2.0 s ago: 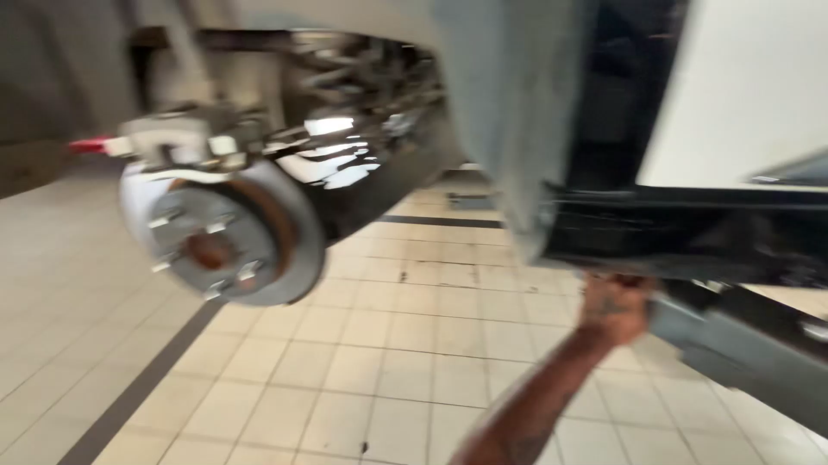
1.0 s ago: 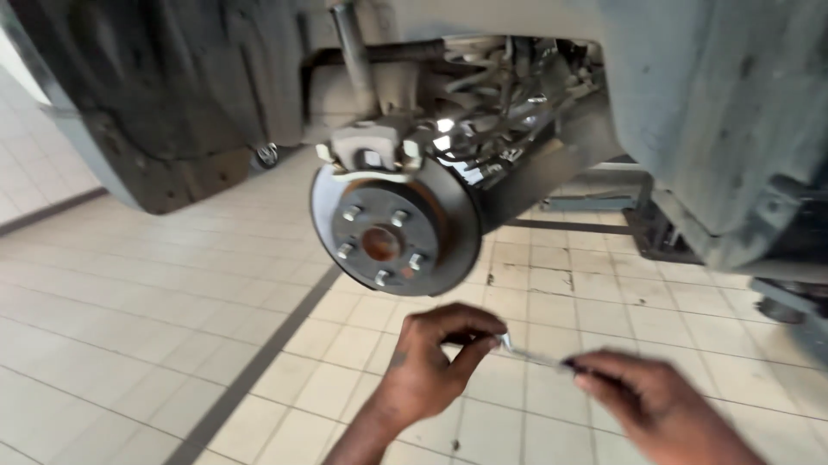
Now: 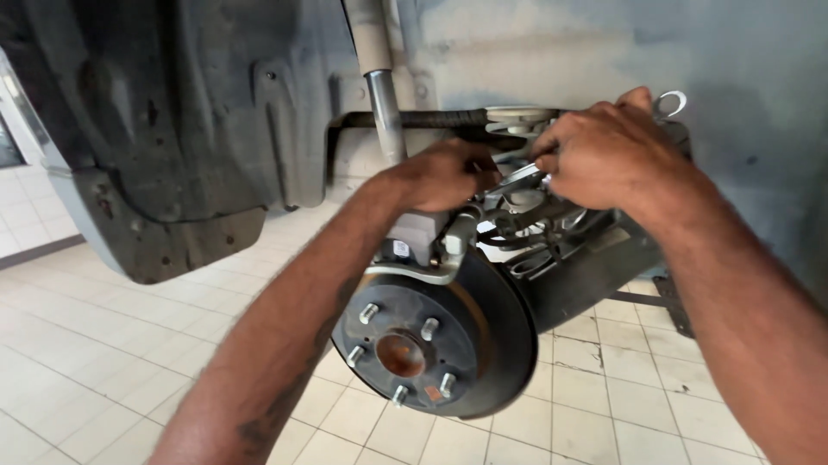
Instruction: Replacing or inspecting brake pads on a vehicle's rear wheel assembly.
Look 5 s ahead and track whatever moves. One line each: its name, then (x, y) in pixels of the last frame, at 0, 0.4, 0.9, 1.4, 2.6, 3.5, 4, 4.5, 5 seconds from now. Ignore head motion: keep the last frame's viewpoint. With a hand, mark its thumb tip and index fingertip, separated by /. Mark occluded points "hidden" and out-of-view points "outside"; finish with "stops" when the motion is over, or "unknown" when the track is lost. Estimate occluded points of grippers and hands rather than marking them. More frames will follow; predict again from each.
silver ring spanner: (533, 171) (530, 174) (531, 179) (540, 172) (543, 179) hidden hidden (370, 110) (332, 111)
left hand: (499, 175)/(493, 173) (489, 184)/(490, 183) (485, 189)/(485, 184) (477, 197)/(483, 192) (477, 195)/(484, 191) (478, 197)/(487, 178) (489, 194)/(496, 186) (332, 178)/(349, 175) (351, 190)/(359, 170)
right hand: (551, 178)/(541, 169) (559, 179)/(539, 173) (536, 172)/(557, 182) (490, 37)/(525, 49) (605, 161)/(615, 155) (534, 219)/(545, 221) (537, 258)/(540, 263) (371, 134)/(375, 105) (333, 130)/(334, 129)

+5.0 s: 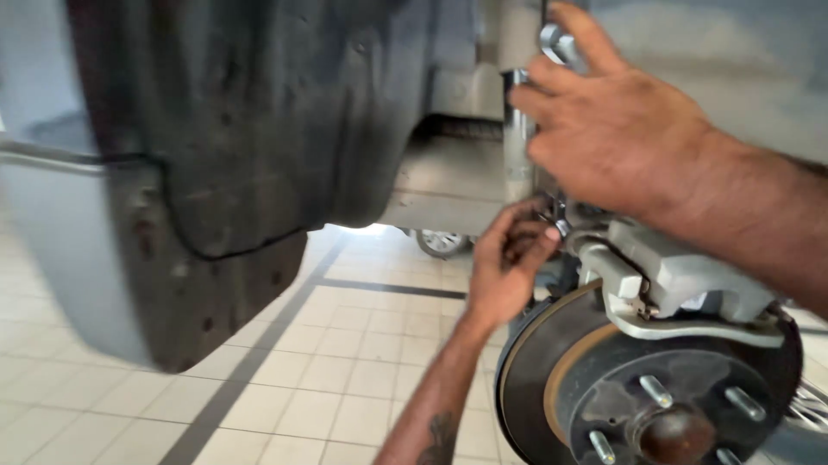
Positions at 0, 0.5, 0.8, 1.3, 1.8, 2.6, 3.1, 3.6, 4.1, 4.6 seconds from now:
silver ring spanner: (558, 136) (407, 187) (458, 260) (470, 285) (476, 253) (527, 304) (492, 262) (512, 111) (597, 135) (578, 115)
left hand: (552, 232)/(546, 206) (540, 250)/(532, 226) (536, 242)/(544, 232) (536, 252)/(541, 256) (380, 267)/(408, 237) (445, 252)/(462, 239) (394, 156)/(411, 147) (473, 15)/(436, 2) (534, 210)/(534, 187) (549, 235)/(552, 221)
right hand: (591, 163)/(581, 161) (424, 232)/(410, 197) (509, 219)/(527, 222) (519, 233)/(533, 227) (524, 213)/(538, 189) (575, 224)/(575, 225) (551, 264)/(558, 251) (539, 210)/(560, 208) (562, 165)/(582, 179) (568, 130)/(616, 106)

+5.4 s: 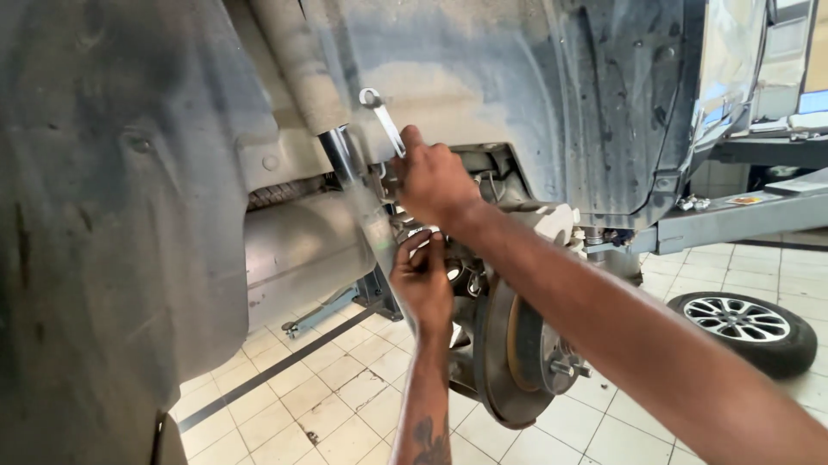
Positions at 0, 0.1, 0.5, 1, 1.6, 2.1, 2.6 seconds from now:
silver ring spanner: (400, 150) (376, 167) (363, 299) (437, 133) (364, 229) (395, 314) (374, 181)
left hand: (440, 239)/(436, 234) (442, 241)/(435, 237) (434, 254)/(433, 258) (458, 242)/(450, 232) (444, 243)/(444, 245) (448, 264)/(444, 261) (466, 244)/(464, 237)
right hand: (395, 169)/(404, 150) (380, 184)/(383, 161) (385, 283)/(372, 261) (423, 188)/(437, 172) (386, 228)/(394, 218) (427, 289)/(414, 261) (416, 237)/(422, 230)

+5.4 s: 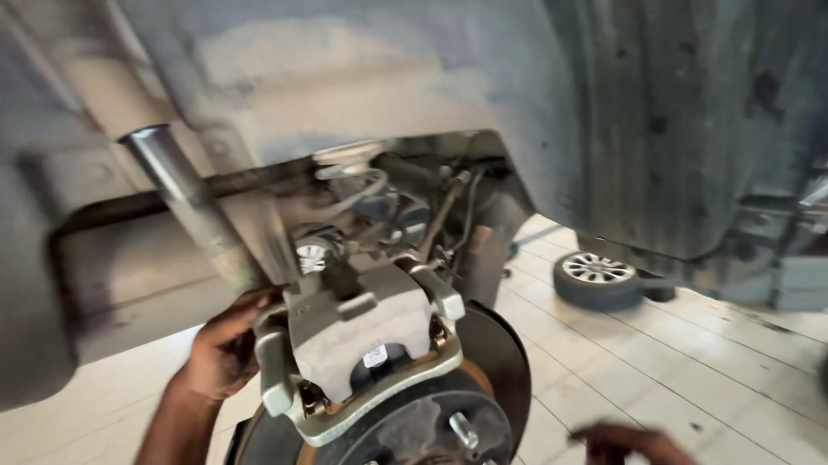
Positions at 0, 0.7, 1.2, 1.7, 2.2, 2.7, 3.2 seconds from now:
left hand: (253, 304)/(287, 295) (246, 324)/(260, 302) (255, 332)/(267, 301) (257, 317)/(285, 316) (265, 336)/(297, 311) (262, 318)/(304, 316) (272, 316)/(299, 313)
right hand: (605, 464)/(596, 445) (428, 269)/(403, 262) (426, 271)/(407, 266) (430, 290)/(402, 288) (437, 292)/(402, 278) (424, 284)/(410, 276) (437, 280)/(412, 284)

